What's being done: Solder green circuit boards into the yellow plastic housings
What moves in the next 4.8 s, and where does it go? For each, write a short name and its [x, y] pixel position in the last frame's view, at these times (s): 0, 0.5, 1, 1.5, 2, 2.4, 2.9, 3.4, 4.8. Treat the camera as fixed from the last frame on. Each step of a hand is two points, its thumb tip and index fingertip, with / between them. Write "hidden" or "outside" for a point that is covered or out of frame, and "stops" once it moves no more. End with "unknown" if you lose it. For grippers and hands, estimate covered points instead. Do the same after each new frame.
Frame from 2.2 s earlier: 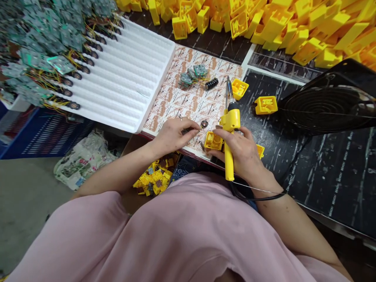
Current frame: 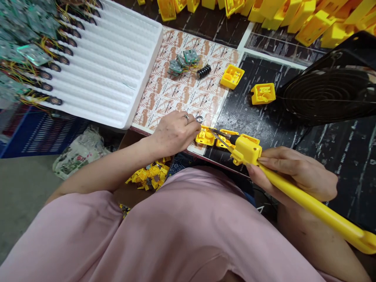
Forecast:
yellow soldering gun: [254, 155] [267, 153] [253, 155] [252, 156] [270, 147] [261, 128] [234, 120] hidden [292, 139]
yellow plastic housing: [206, 136] [206, 136] [206, 136] [206, 136] [206, 136] [207, 136] [211, 135] [212, 135] [214, 137]
left hand: [198, 129]/[194, 130] [196, 127]/[194, 129] [195, 128]/[194, 130] [198, 127]/[194, 130] [196, 127]/[192, 129] [199, 129]/[197, 129] [200, 132]/[199, 134] [198, 135]/[197, 135] [208, 146]/[223, 125]
right hand: [245, 164]/[254, 168] [255, 165]/[261, 161] [242, 165]/[256, 156] [246, 165]/[253, 165] [257, 168]/[283, 142] [231, 147]/[233, 131] [214, 140]/[215, 127] unknown

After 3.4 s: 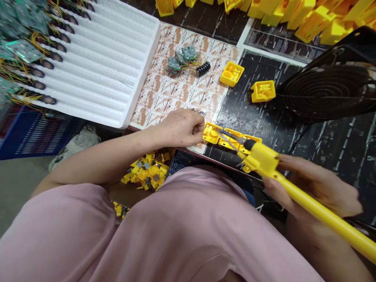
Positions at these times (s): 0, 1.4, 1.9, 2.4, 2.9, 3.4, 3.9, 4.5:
yellow soldering gun: hidden [292, 136] [264, 127] [263, 126] [268, 126] [267, 123] [228, 122] [256, 104]
yellow plastic housing: [230, 140] [230, 140] [230, 140] [233, 137] [234, 136] [237, 137] [235, 138] [232, 138]
yellow plastic housing: [253, 142] [253, 142] [247, 145] [247, 145] [249, 146] [250, 144] [258, 148] hidden
green circuit board with wires: hidden hidden hidden [193, 12] [200, 124] [196, 133] [209, 141] [223, 126]
bunch of green circuit boards: [182, 60] [182, 60] [188, 53] [180, 49] stops
left hand: [197, 134]/[196, 134] [208, 144]/[223, 123] [192, 72]/[187, 68] outside [208, 102]/[203, 99] [194, 149]/[188, 127] [201, 142]/[206, 124] [195, 120]/[207, 96]

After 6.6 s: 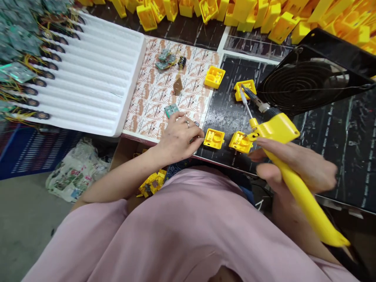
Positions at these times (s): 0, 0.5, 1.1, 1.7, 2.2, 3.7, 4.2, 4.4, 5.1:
yellow soldering gun: [277, 135] [270, 163] [260, 161] [260, 160] [274, 154] [256, 161] [259, 161] [258, 160] [252, 162]
left hand: [201, 135]/[200, 139] [203, 135]/[200, 137] [204, 135]/[198, 139] [204, 135]/[198, 140] [204, 135]/[198, 140] [208, 129]/[203, 133] [203, 129]/[200, 130] [201, 133]/[202, 135] [205, 128]/[201, 132]
right hand: [249, 169]/[254, 145] [265, 170]/[281, 152] [258, 170]/[271, 173] [256, 167]/[267, 159] [261, 165]/[281, 165] [250, 169]/[262, 158] [253, 169]/[263, 155] [253, 169]/[263, 157] [244, 170]/[259, 171]

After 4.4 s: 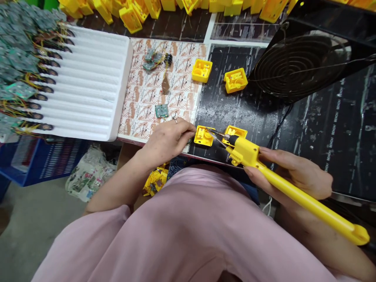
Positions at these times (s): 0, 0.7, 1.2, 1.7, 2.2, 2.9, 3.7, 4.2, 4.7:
yellow soldering gun: [250, 157] [243, 159] [250, 157] [276, 129] [225, 82] [222, 105] [234, 134] [243, 157] [233, 155]
yellow plastic housing: [236, 135] [236, 135] [236, 135] [236, 135] [205, 111] [204, 125] stops
left hand: [191, 131]/[194, 132] [196, 126]/[194, 130] [197, 126]/[193, 129] [198, 126]/[195, 127] [145, 114]/[156, 112] [164, 121]/[168, 123] [190, 123]/[193, 124] [193, 125]/[194, 127] [193, 126]/[193, 128]
right hand: [246, 166]/[253, 153] [236, 167]/[250, 168] [249, 169]/[253, 171] [244, 151]/[246, 140] [207, 121]/[206, 102] [208, 136]/[203, 118] unknown

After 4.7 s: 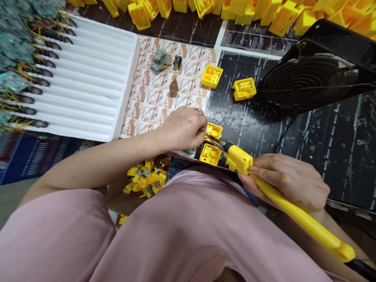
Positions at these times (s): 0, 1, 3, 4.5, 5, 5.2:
yellow soldering gun: [244, 164] [261, 158] [304, 117] [243, 123] [231, 124] [237, 123]
yellow plastic housing: [210, 154] [210, 154] [176, 175] hidden hidden hidden
yellow plastic housing: [213, 132] [213, 132] [157, 169] hidden hidden hidden
yellow plastic housing: [212, 76] [212, 76] [212, 76] [212, 76] [207, 137] [203, 139]
yellow plastic housing: [244, 89] [244, 89] [244, 89] [224, 139] [223, 144] [223, 143]
green circuit board with wires: [189, 152] [189, 152] [164, 185] hidden hidden hidden
green circuit board with brown back: [174, 88] [174, 88] [174, 88] hidden [174, 121] [174, 123]
left hand: [200, 131]/[198, 133] [201, 127]/[201, 127] [173, 168]/[172, 167] [188, 103]/[180, 88] [171, 116]/[181, 109] [180, 124]/[179, 115]
right hand: [243, 171]/[253, 179] [253, 167]/[268, 155] [260, 137]/[257, 126] [214, 148]/[219, 130] [214, 146]/[212, 133] [212, 149]/[214, 130]

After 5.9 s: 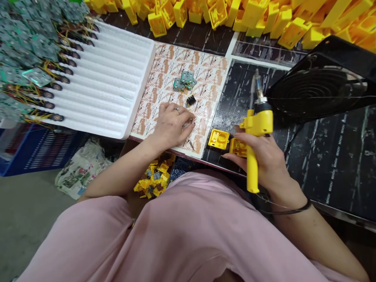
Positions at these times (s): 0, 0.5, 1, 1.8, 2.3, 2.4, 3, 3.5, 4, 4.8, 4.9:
yellow soldering gun: [257, 128] [260, 132] [260, 147] [259, 170] [264, 164] [266, 161] [252, 162] [267, 156] [278, 136] [251, 103] [248, 102]
yellow plastic housing: [239, 146] [233, 145] [239, 146] [239, 146] [239, 146] [239, 146] [239, 146] [239, 146] [239, 146] [221, 123] [220, 122]
bunch of green circuit boards: [184, 81] [184, 81] [184, 81] [184, 81] [184, 81] [184, 81] [184, 81] [184, 81] [184, 81] [178, 103] [176, 105]
left hand: [193, 122]/[193, 121] [200, 131]/[201, 133] [202, 140]/[201, 143] [203, 140]/[199, 143] [202, 134]/[202, 137] [204, 130]/[203, 132] [207, 129]/[204, 131] [208, 127]/[204, 130] [215, 143]/[221, 131] [185, 98]/[185, 100] [185, 97]/[185, 98]

